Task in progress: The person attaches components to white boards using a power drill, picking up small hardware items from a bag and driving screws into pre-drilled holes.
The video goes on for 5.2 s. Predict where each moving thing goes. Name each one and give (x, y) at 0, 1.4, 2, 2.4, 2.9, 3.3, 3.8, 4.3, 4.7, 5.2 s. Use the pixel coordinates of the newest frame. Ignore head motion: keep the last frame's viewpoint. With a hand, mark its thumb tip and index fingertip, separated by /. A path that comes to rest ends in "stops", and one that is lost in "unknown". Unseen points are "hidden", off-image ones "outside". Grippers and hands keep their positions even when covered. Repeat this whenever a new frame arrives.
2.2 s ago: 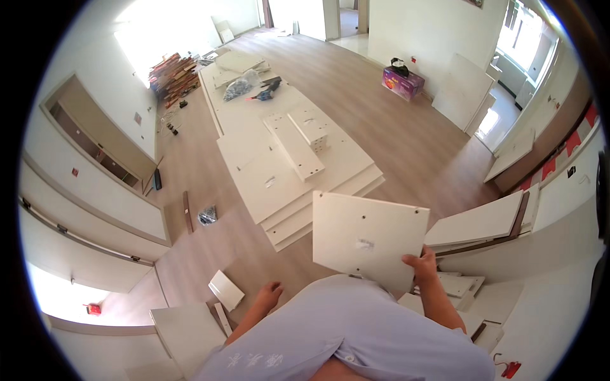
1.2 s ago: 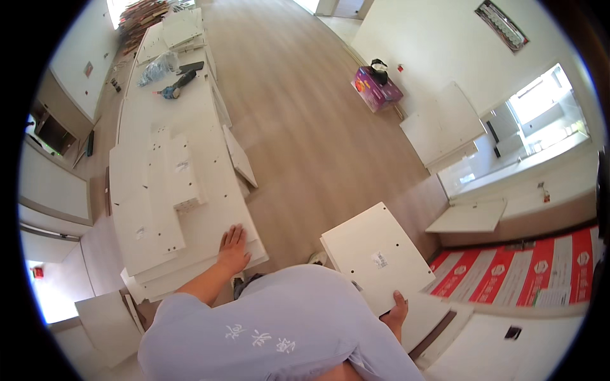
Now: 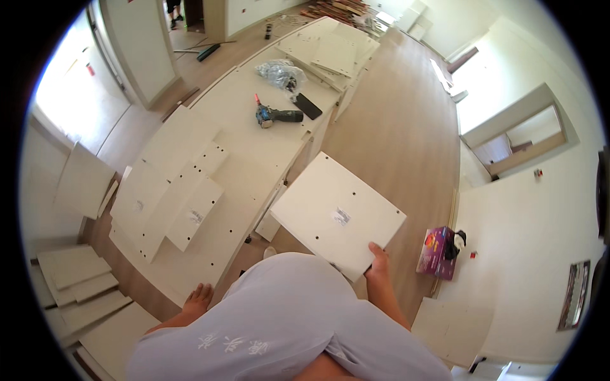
white square board with drilled holes: (338, 214) (277, 181) (284, 187) (286, 183) (285, 153) (275, 142) (274, 124) stops
blue and black cordless drill: (274, 115) (274, 115) (274, 115) (266, 120) (316, 85) (341, 80) (329, 82) (262, 109) (255, 109) (254, 111)
black smartphone: (307, 106) (307, 106) (315, 89) (316, 75) stops
white barcode sticker: (340, 217) (278, 189) (284, 197) (286, 195) (282, 164) (271, 154) (272, 145) (272, 135) stops
left hand: (211, 310)/(211, 290) (275, 217)/(273, 224) (284, 221)/(287, 232) (287, 213)/(292, 228) (275, 184)/(272, 200) (250, 163)/(241, 176) (272, 138)/(263, 134) (273, 136)/(264, 134) (271, 135)/(267, 136) (263, 140)/(263, 137)
right hand: (369, 245)/(369, 234) (319, 134)/(322, 124) (319, 101)/(315, 85) (287, 133)/(273, 117) (333, 99)/(318, 96) (360, 94)/(343, 93) (350, 95)/(335, 96) (283, 111)/(265, 103) (275, 112)/(260, 102) (274, 111)/(259, 102)

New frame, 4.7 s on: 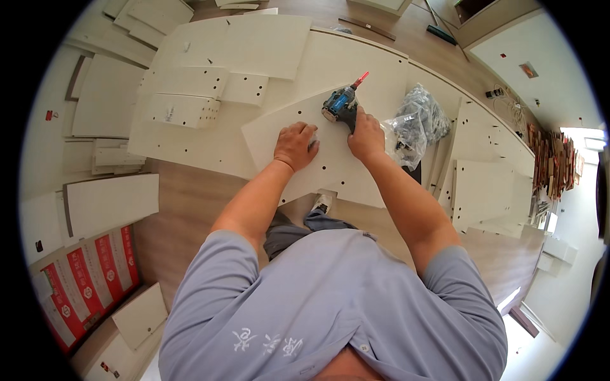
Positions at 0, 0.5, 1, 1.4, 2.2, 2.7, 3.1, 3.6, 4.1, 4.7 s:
white barcode sticker: (313, 144) (313, 142) (312, 143) (303, 145) (279, 145) (294, 197) (292, 262) (292, 272) (288, 264) (289, 257)
left hand: (315, 142)/(313, 138) (307, 136)/(310, 133) (309, 137)/(311, 136) (295, 143)/(297, 142) (268, 143)/(265, 141) (277, 194)/(287, 165) (261, 240)/(302, 207) (259, 244)/(306, 217) (262, 236)/(303, 212) (263, 230)/(302, 205)

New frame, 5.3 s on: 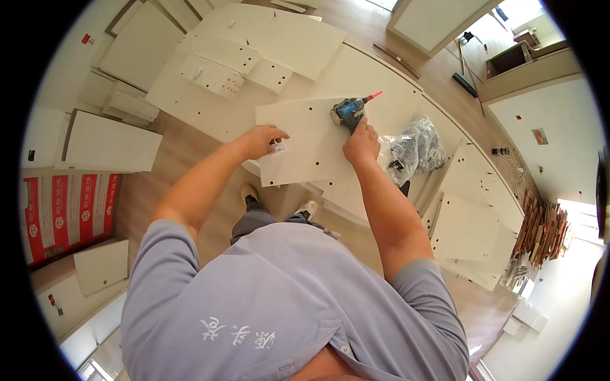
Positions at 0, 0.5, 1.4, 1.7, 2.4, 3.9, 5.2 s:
blue and black cordless drill: (350, 112) (349, 113) (319, 127) (325, 132) (325, 132) (318, 124) (354, 170)
handful of black connector screws: hidden hidden hidden hidden hidden (278, 146) (298, 165)
left hand: (271, 150)/(286, 139) (275, 156)/(279, 135) (266, 183)/(278, 148) (236, 177)/(244, 161) (222, 206)/(224, 202) (270, 123)/(283, 133) (305, 146)/(307, 158)
right hand: (354, 141)/(367, 119) (354, 142)/(367, 120) (334, 151)/(347, 140) (392, 167)/(398, 161) (398, 161)/(400, 156) (316, 149)/(325, 127) (347, 186)/(355, 178)

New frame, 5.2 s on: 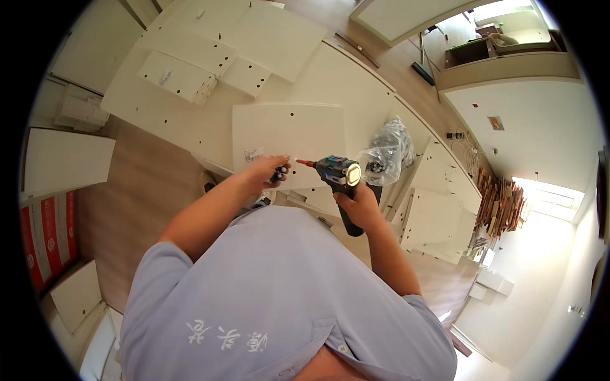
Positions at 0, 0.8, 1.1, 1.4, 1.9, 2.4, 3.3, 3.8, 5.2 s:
blue and black cordless drill: (341, 179) (328, 183) (327, 177) (326, 177) (322, 179) (334, 187) (338, 165) (338, 122) (356, 185)
handful of black connector screws: (279, 173) (268, 157) (271, 156) (271, 156) (270, 163) (265, 165) (267, 156) (268, 151) (265, 163)
left hand: (285, 153)/(288, 165) (275, 143)/(276, 143) (277, 143)/(277, 144) (278, 141)/(278, 141) (278, 150)/(273, 149) (275, 153)/(277, 155) (294, 138)/(294, 141) (268, 131)/(272, 139) (277, 144)/(277, 139)
right hand: (336, 195)/(341, 186) (339, 200)/(340, 186) (331, 199)/(335, 185) (329, 195)/(336, 184) (325, 198)/(333, 185) (344, 203)/(346, 189) (336, 179)/(339, 169) (334, 135)/(341, 126) (351, 198)/(349, 186)

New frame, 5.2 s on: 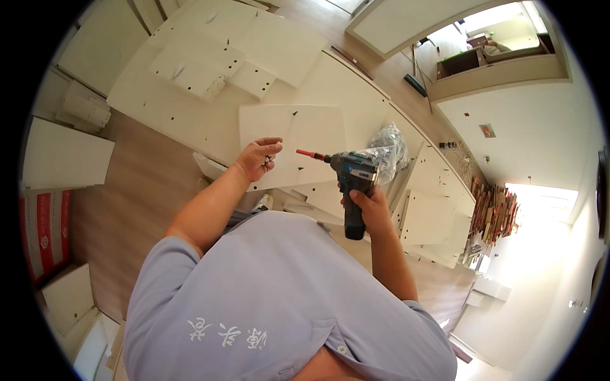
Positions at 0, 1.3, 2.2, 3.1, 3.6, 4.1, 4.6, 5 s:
blue and black cordless drill: (356, 178) (359, 191) (372, 184) (374, 184) (368, 182) (330, 177) (302, 172) (294, 188)
handful of black connector screws: (268, 161) (296, 166) (268, 153) (268, 153) (260, 153) (258, 161) (263, 163) hidden
left hand: (279, 143)/(279, 139) (303, 152)/(302, 154) (281, 135)/(276, 145) (282, 131)/(278, 144) (262, 136)/(266, 143) (262, 166)/(260, 162) (263, 169)/(262, 164) (257, 151)/(245, 143)
right hand: (351, 191)/(348, 180) (352, 202)/(355, 194) (373, 200)/(379, 192) (371, 198)/(376, 189) (366, 200)/(370, 188) (326, 196)/(326, 183) (303, 191)/(308, 175) (300, 207)/(306, 192)

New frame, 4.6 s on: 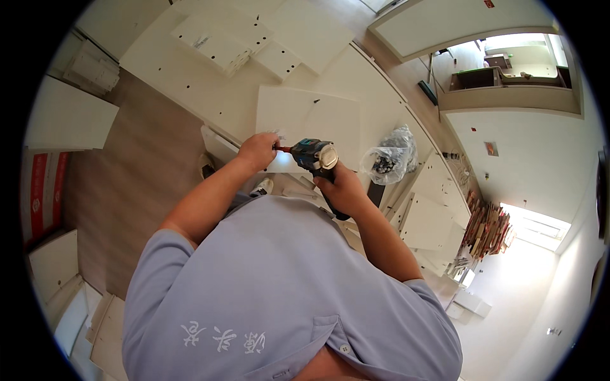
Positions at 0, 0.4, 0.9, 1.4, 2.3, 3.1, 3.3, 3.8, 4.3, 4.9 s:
white square board with drilled holes: (308, 130) (308, 130) (308, 130) (308, 130) (308, 140) (352, 84) (361, 74) (358, 76) (364, 76) (364, 76)
blue and black cordless drill: (318, 160) (308, 175) (294, 173) (289, 173) (366, 189) (400, 209) (397, 221) (395, 242) (372, 200) (356, 181)
white barcode sticker: (279, 134) (279, 134) (279, 134) (279, 134) (273, 144) (337, 70) (347, 58) (338, 56) (344, 58) (344, 58)
handful of black connector screws: (275, 146) hidden hidden hidden hidden hidden hidden hidden (300, 121) (292, 144)
left hand: (275, 152)/(274, 146) (271, 133)/(260, 122) (272, 131)/(257, 121) (272, 130)/(257, 122) (257, 174)/(254, 181) (306, 88)/(298, 96) (322, 70)/(309, 76) (316, 67)/(297, 63) (306, 108)/(310, 116) (301, 135)/(302, 133)
right hand: (317, 180)/(323, 165) (312, 195)/(319, 181) (308, 191)/(309, 173) (305, 191)/(311, 176) (357, 205)/(359, 191) (390, 217)/(392, 202) (386, 227)/(391, 214) (383, 246)/(389, 236) (362, 211)/(364, 200) (347, 197)/(348, 185)

